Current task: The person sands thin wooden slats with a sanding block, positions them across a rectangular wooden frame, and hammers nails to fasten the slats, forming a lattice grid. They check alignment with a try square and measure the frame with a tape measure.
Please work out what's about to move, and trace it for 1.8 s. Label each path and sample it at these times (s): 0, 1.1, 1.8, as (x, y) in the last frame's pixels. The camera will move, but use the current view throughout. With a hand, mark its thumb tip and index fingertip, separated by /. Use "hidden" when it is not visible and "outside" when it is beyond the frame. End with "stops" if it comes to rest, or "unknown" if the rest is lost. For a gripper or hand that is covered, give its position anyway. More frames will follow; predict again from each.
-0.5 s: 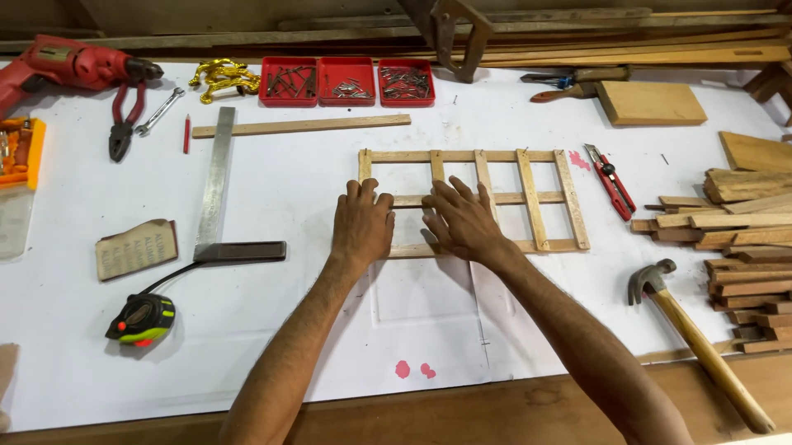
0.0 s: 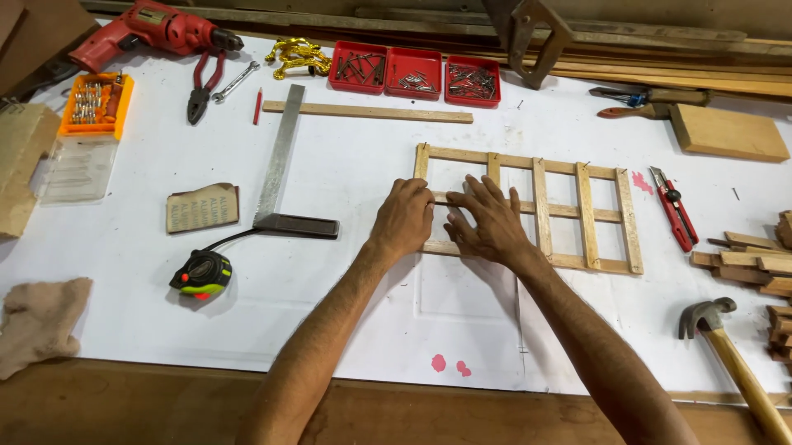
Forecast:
black and green tape measure: (203, 274) (196, 271) (320, 204)
left hand: (429, 207)/(427, 204) (223, 284)/(178, 274) (339, 231)/(305, 201)
right hand: (450, 223)/(452, 198) (221, 278)/(212, 249) (335, 218)/(321, 194)

